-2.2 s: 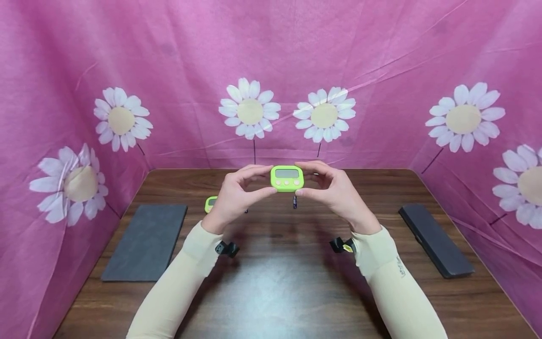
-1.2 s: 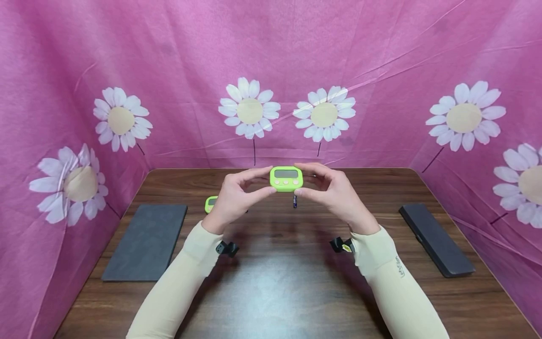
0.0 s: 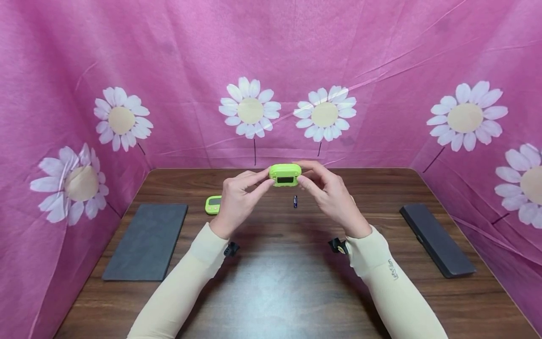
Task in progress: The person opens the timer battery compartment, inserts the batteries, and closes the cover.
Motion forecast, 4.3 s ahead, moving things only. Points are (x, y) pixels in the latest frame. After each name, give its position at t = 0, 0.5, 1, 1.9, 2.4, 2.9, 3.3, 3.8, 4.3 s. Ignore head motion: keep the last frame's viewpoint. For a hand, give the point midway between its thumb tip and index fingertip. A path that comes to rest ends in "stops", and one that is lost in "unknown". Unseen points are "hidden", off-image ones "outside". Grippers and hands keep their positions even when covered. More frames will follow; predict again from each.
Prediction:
lime green battery cover: hidden (284, 165) (284, 167) (285, 168) (287, 170) (288, 174) (293, 171) (289, 167) (288, 176)
left hand: (277, 175) (275, 171) (276, 173) (281, 180) (282, 182) (282, 186) (282, 181) (278, 174) (279, 180)
right hand: (301, 172) (298, 172) (298, 178) (299, 180) (300, 181) (304, 186) (303, 184) (294, 178) (295, 183)

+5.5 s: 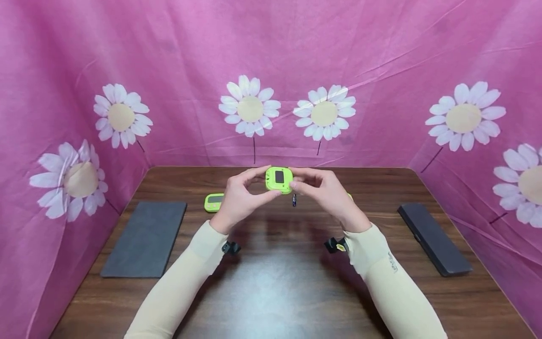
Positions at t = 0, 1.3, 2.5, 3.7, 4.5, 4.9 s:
lime green digital timer: (279, 179) (279, 179) (272, 173) (272, 173) (268, 170) (268, 170)
lime green battery cover: (288, 176) (291, 178) (319, 240) stops
left hand: (281, 181) (280, 181) (272, 174) (271, 173) stops
right hand: (294, 178) (293, 174) (323, 238) (321, 234) (299, 200) (299, 202)

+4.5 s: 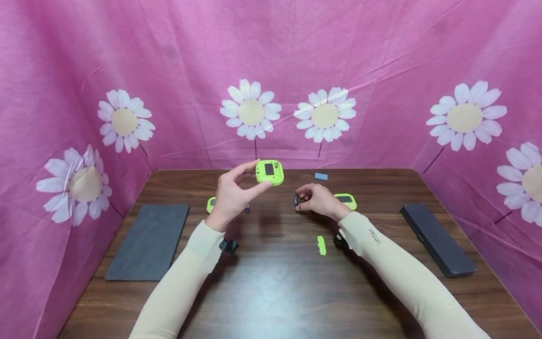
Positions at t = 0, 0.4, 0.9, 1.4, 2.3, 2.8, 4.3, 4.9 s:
small dark battery: (296, 201) (296, 201) (296, 184) (285, 167) (281, 173) (282, 172) (283, 175) (282, 177)
right hand: (301, 202) (301, 204) (301, 187) (291, 171) (287, 174) (288, 171) (288, 172) (306, 191)

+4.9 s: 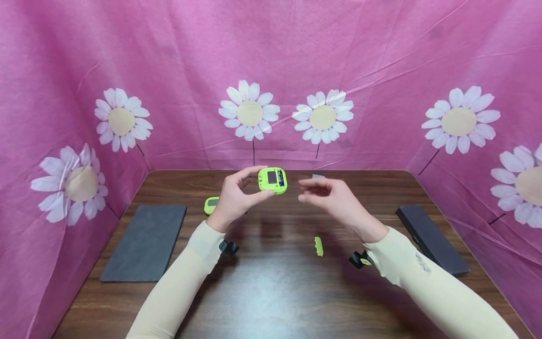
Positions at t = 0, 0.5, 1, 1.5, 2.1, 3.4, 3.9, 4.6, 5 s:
lime green battery cover: (318, 246) (319, 245) (319, 246) (318, 245) (312, 203) (282, 176) (282, 177) (283, 179) (286, 180)
right hand: (304, 192) (324, 246) (324, 251) (323, 252) (316, 207) (286, 177) (292, 172) (292, 175) (293, 177)

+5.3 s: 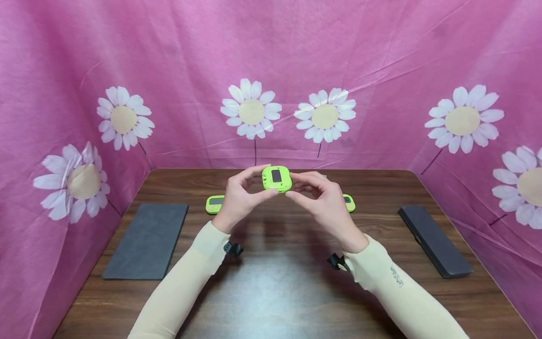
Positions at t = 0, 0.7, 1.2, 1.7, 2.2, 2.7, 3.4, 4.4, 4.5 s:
lime green digital timer: (277, 178) (282, 179) (284, 178) (284, 178) (286, 178) (283, 180) (286, 185) (289, 202) (289, 202)
left hand: (278, 180) (278, 180) (278, 177) (278, 178) (280, 179) (280, 180) (282, 187) (286, 207) (286, 208)
right hand: (293, 185) (289, 183) (295, 181) (294, 178) (301, 172) (297, 178) (295, 187) (297, 206) (297, 206)

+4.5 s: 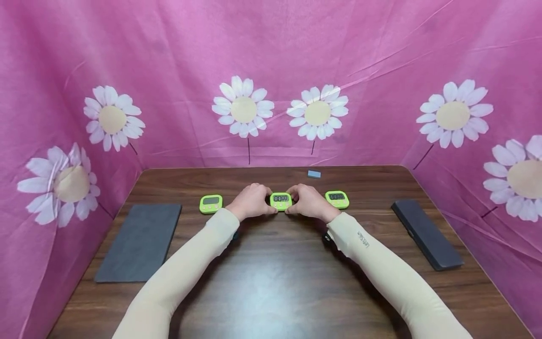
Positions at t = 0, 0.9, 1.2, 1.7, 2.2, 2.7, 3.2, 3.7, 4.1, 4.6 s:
lime green digital timer: (211, 203) (211, 203) (210, 203) (217, 196) (265, 181) (282, 185) (281, 185) stops
left hand: (280, 206) (211, 199) (209, 209) (218, 198) (262, 183) (278, 188) (277, 189) (275, 187) stops
right hand: (291, 204) (233, 199) (220, 207) (228, 198) (276, 183) (296, 187) (295, 187) (294, 186) (294, 184) (293, 181)

